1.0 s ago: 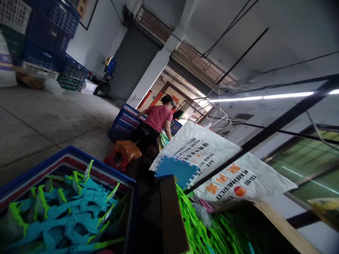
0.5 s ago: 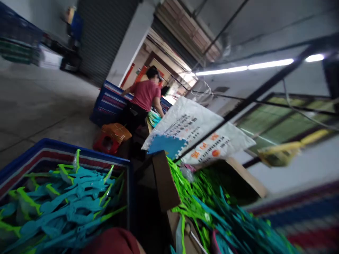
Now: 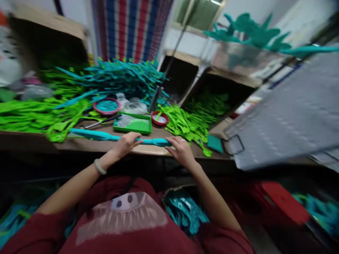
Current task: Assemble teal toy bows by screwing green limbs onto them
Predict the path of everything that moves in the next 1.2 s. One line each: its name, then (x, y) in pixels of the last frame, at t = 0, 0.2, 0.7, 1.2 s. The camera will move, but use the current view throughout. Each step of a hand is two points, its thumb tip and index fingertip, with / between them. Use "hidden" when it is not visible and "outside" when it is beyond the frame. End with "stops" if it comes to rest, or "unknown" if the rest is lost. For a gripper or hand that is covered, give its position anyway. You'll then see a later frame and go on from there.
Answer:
assembled teal toy bow with green limbs: (137, 140) (138, 138) (150, 137) (53, 151)
left hand: (143, 141)/(143, 137) (144, 139)/(143, 136) (149, 135)/(146, 134) (25, 165)/(44, 154)
right hand: (166, 147)/(165, 140) (168, 142)/(167, 136) (178, 142)/(176, 134) (121, 155)/(113, 154)

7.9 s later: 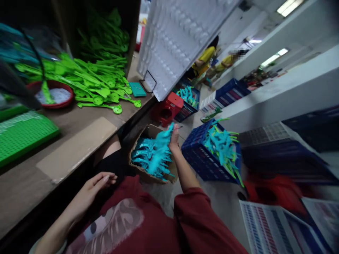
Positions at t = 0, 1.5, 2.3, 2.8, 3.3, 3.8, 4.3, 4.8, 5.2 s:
teal bow body with red string: hidden (61, 162) (47, 169) (28, 179) (5, 192) (64, 156) stops
left hand: (108, 174)/(114, 176) outside/(9, 195) (22, 207)/(36, 187) unknown

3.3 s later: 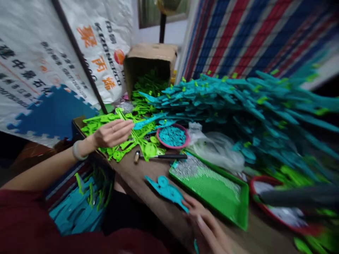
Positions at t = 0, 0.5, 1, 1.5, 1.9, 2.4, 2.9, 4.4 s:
teal bow body with red string: (181, 202) outside outside outside outside outside (215, 253) outside
green plastic bow limb: hidden (175, 179) (192, 197) (191, 205) (193, 210) (182, 202) (168, 202) (190, 201)
left hand: (124, 138)/(130, 136) (181, 200)/(185, 194) (183, 225)/(189, 211) (180, 214)/(188, 219) (184, 216)/(186, 233) (181, 208)/(180, 218) (166, 209)/(171, 214) (190, 205)/(188, 217)
right hand: (191, 215)/(184, 214) (190, 223)/(182, 221) (186, 215)/(189, 221) (184, 216)/(189, 224) (187, 221)/(191, 229) (193, 223)/(193, 219) outside/(209, 240) (200, 202)/(198, 207)

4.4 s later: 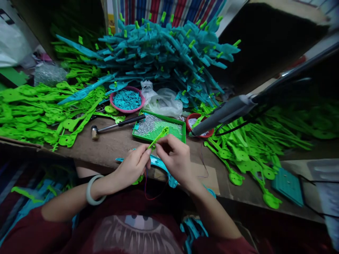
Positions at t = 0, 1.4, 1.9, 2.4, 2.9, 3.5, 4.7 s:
teal bow body with red string: (168, 171) (168, 171) (168, 171) (168, 171) (168, 171) (171, 165) (177, 169)
green plastic bow limb: (150, 147) (152, 152) (157, 160) (155, 163) (145, 157) (121, 141) (109, 143)
left hand: (151, 150)/(152, 159) (148, 159)/(149, 158) (154, 166)/(154, 172) (150, 169)/(153, 170) (148, 161)/(146, 166) (127, 142)/(123, 143) (120, 144)/(114, 145)
right hand: (157, 144)/(157, 148) (159, 157)/(152, 152) (161, 165)/(158, 164) (157, 161)/(165, 154) (142, 145)/(145, 145) (175, 180)/(171, 170) (188, 180)/(188, 160)

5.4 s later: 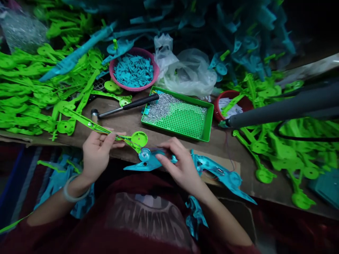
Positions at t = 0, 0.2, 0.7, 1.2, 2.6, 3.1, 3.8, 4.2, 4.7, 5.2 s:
teal bow body with red string: (195, 162) (194, 163) (197, 162) (195, 160) (150, 165) (190, 154) stops
green plastic bow limb: (109, 132) (108, 133) (127, 141) (131, 138) (132, 142) (127, 133) (128, 132) (131, 134) (130, 132) (131, 135)
left hand: (118, 132)/(114, 131) (120, 136)/(116, 135) (135, 142)/(130, 143) (135, 139)/(129, 143) (132, 154)/(135, 152) (130, 148)/(134, 145) (134, 146)/(135, 147) (133, 147)/(137, 147) (136, 153)/(133, 152) (146, 158)/(137, 152)
right hand: (155, 155)/(155, 149) (147, 157)/(155, 138) (161, 157)/(157, 158) (160, 159)/(154, 157) (142, 157)/(139, 158) (138, 152)/(137, 155) (148, 152)/(146, 157) (151, 153)/(149, 156) (145, 156)/(146, 159) (152, 158)/(148, 156)

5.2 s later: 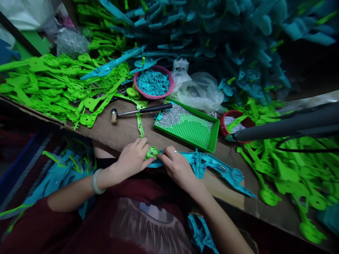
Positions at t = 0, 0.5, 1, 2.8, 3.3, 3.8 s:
teal bow body with red string: (198, 162) (196, 163) (180, 166) hidden (197, 160) (193, 158)
left hand: (155, 158)/(147, 151) (155, 155)/(151, 148) (150, 156)/(152, 156) unknown
right hand: (162, 158)/(157, 156) (162, 157)/(157, 155) (164, 162)/(159, 157) (337, 78)/(338, 75) unknown

